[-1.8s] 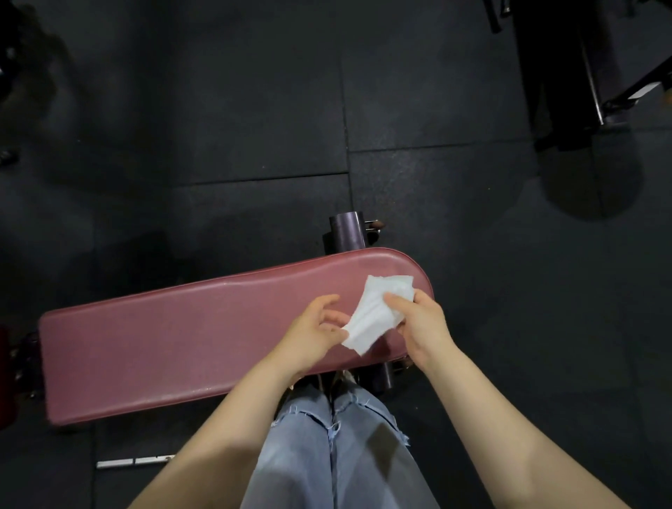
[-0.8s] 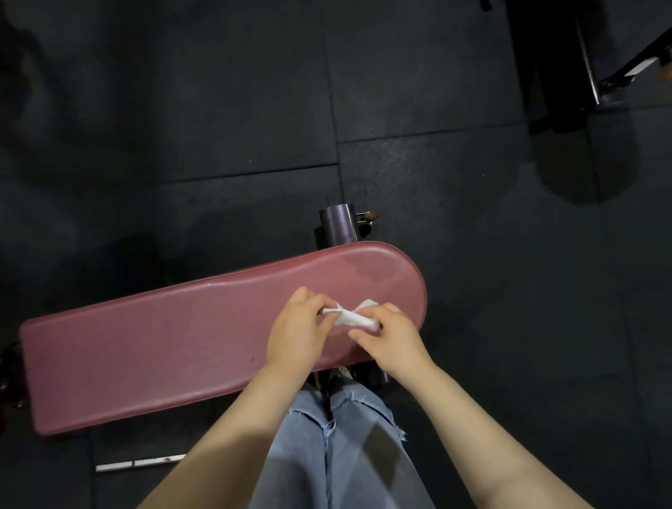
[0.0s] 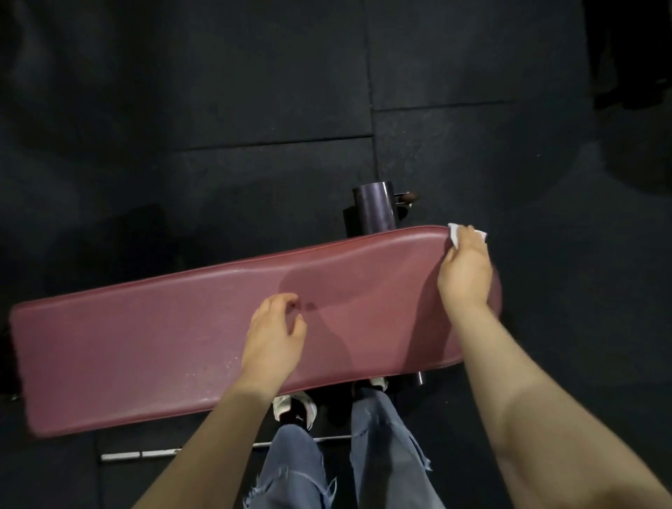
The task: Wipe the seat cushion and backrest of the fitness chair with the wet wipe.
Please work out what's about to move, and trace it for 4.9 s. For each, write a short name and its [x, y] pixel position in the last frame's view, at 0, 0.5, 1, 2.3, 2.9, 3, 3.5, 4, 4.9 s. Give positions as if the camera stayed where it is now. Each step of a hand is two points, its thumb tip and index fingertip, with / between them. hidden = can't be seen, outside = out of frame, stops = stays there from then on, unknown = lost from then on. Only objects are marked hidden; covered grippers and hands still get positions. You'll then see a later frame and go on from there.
white wet wipe: [465, 234] [295, 266] [250, 267] [468, 266] [454, 274] [501, 304] [326, 317] [468, 315] [304, 326]
left hand: [297, 315]/[296, 294] [225, 332]/[222, 303] [214, 338]/[201, 302] [236, 377]/[224, 334] [222, 389]/[215, 346] [228, 389]/[222, 345] [227, 402]/[221, 362] [256, 410]/[244, 371] [237, 417]/[223, 383]
right hand: [461, 248]/[459, 229] [308, 287]/[296, 282] [253, 303]/[247, 291] [472, 299]/[465, 269] [442, 293]/[447, 284] [501, 330]/[496, 307] [332, 328]/[326, 309] [442, 327]/[449, 310] [290, 353]/[284, 335]

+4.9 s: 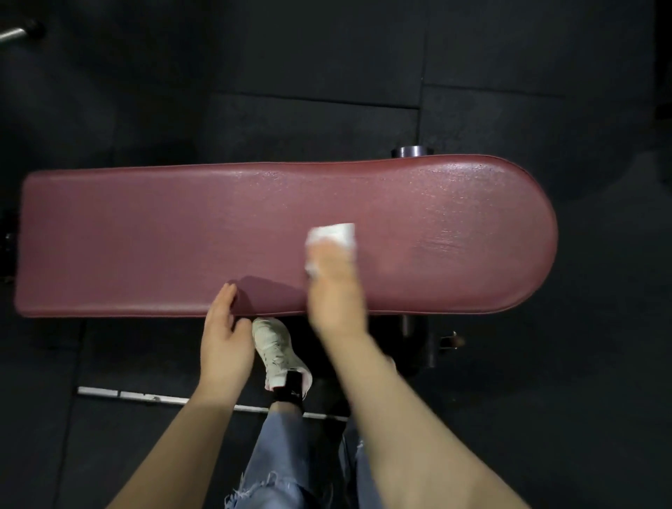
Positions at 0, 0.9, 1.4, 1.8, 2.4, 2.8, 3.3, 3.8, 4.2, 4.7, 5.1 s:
white wet wipe: [332, 238] [306, 273] [443, 269] [284, 294] [478, 324] [303, 285] [275, 208] [296, 218] [332, 298] [344, 286] [367, 212]
left hand: [241, 322]/[232, 285] [247, 334]/[232, 288] [240, 331]/[227, 288] [242, 342]/[234, 301] [284, 325]/[279, 279] [254, 315]/[250, 276] [232, 324]/[230, 277] [253, 299]/[258, 253] [277, 291]/[285, 244] [304, 273]/[315, 227] [305, 279]/[319, 234]
right hand: [311, 263]/[308, 245] [326, 303]/[304, 288] [418, 297]/[424, 273] [316, 318]/[295, 310] [481, 334]/[488, 312] [284, 314]/[283, 283] [288, 237]/[273, 231] [311, 249]/[287, 250] [368, 315]/[336, 312] [379, 310]/[348, 300] [405, 229]/[384, 199]

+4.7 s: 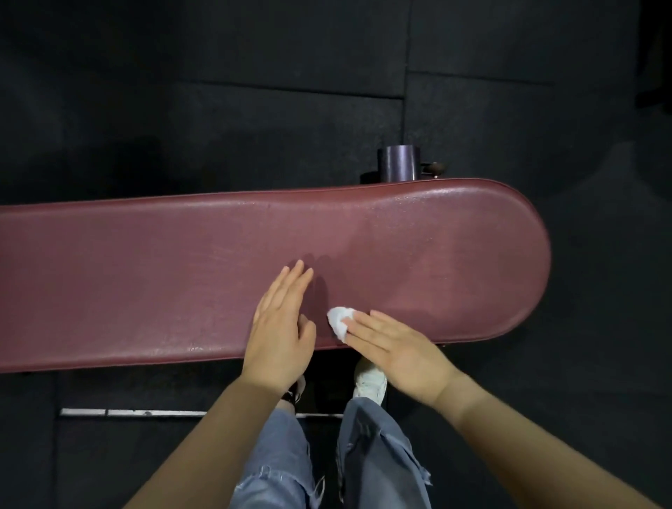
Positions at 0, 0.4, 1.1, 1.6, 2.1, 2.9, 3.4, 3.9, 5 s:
white wet wipe: [340, 321] [361, 242] [376, 295] [379, 182] [408, 194] [462, 234] [458, 167] [487, 174] [544, 224]
left hand: [299, 315]/[308, 266] [300, 319]/[311, 270] [300, 319]/[310, 270] [302, 320]/[313, 272] [302, 323]/[314, 273] [347, 314]/[343, 263] [349, 322]/[342, 265] stops
right hand: [378, 346]/[345, 335] [400, 259]/[378, 227] [401, 311]/[391, 295] [402, 190]/[396, 190] [423, 211]/[419, 207] [470, 257]/[469, 249] [475, 190]/[473, 180] [503, 179]/[495, 179] [560, 225]/[553, 224]

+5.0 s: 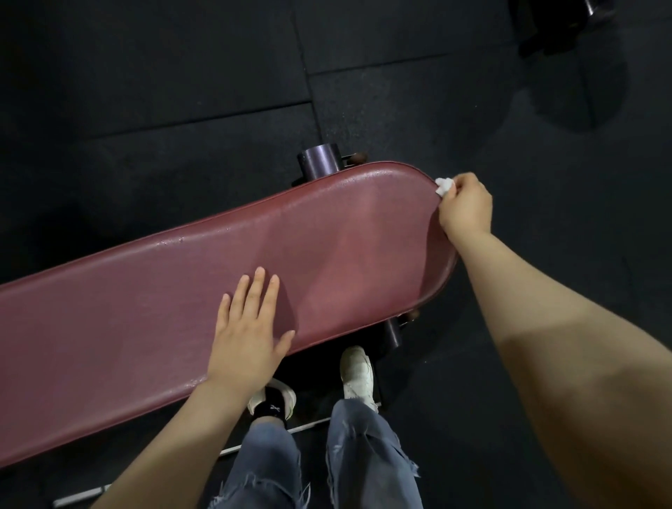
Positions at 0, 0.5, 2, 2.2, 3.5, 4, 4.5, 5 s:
white wet wipe: [444, 187] [441, 287] outside outside [148, 245] [22, 276] outside [116, 274]
left hand: [289, 332]/[269, 279] [281, 330]/[270, 283] outside outside outside outside outside outside
right hand: [456, 184]/[452, 185] [446, 289]/[443, 291] outside outside [154, 259]/[162, 246] [24, 289]/[29, 277] outside [110, 292]/[132, 277]

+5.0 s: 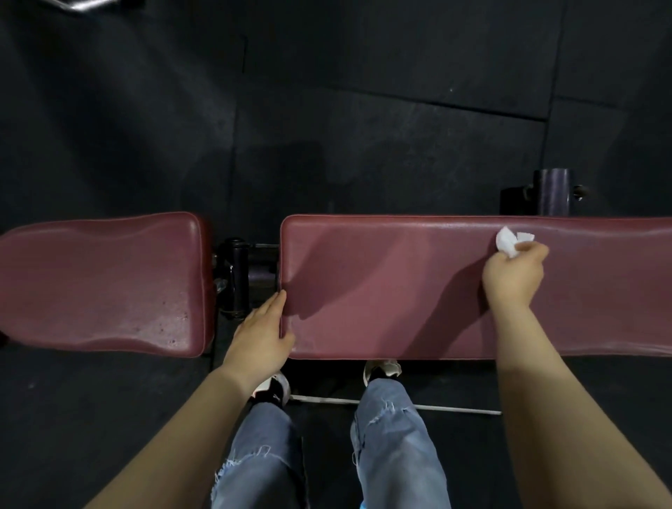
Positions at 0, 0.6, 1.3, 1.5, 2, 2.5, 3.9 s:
white wet wipe: [511, 241] [301, 229] [523, 264] [339, 247] [533, 289] [309, 305] [287, 326]
left hand: [292, 328]/[281, 286] [289, 327]/[285, 294] [290, 334]/[282, 292] [281, 342]/[275, 303] [282, 356]/[283, 313] [280, 358]/[281, 315] [266, 377]/[286, 334]
right hand: [510, 256]/[519, 249] [305, 249]/[305, 224] [519, 274]/[531, 266] [341, 266]/[334, 255] [533, 305]/[534, 286] [313, 319]/[300, 304] [303, 346]/[288, 329]

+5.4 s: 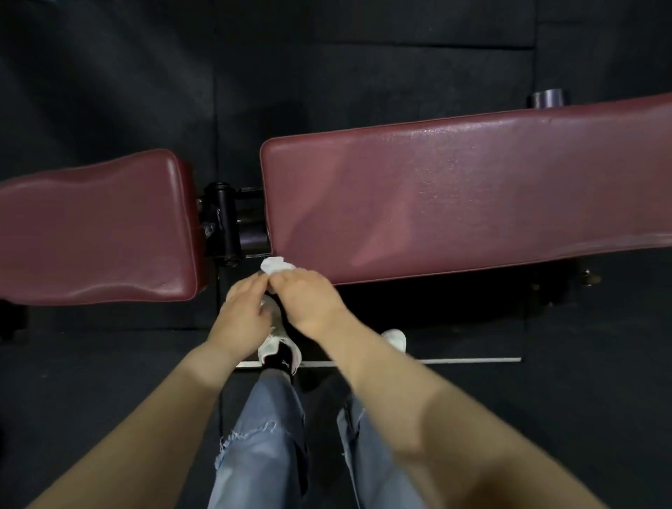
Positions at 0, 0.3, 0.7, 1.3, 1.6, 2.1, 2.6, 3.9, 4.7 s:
white wet wipe: [276, 267] [406, 262] [512, 264] [287, 276] [277, 273] [284, 279] [291, 238] [354, 175] [419, 148]
left hand: [261, 308]/[277, 276] [275, 313]/[272, 263] [274, 313]/[272, 264] [253, 312]/[255, 274] [264, 313]/[270, 274] [273, 300]/[271, 258] [274, 299]/[266, 253] [321, 270]/[326, 220] [346, 268]/[325, 219]
right hand: [288, 288]/[274, 276] [428, 284]/[411, 272] [504, 271]/[507, 267] [302, 290]/[294, 280] [289, 281]/[286, 277] [304, 291]/[299, 289] [314, 254]/[294, 242] [384, 184]/[370, 189] [432, 175]/[425, 174]

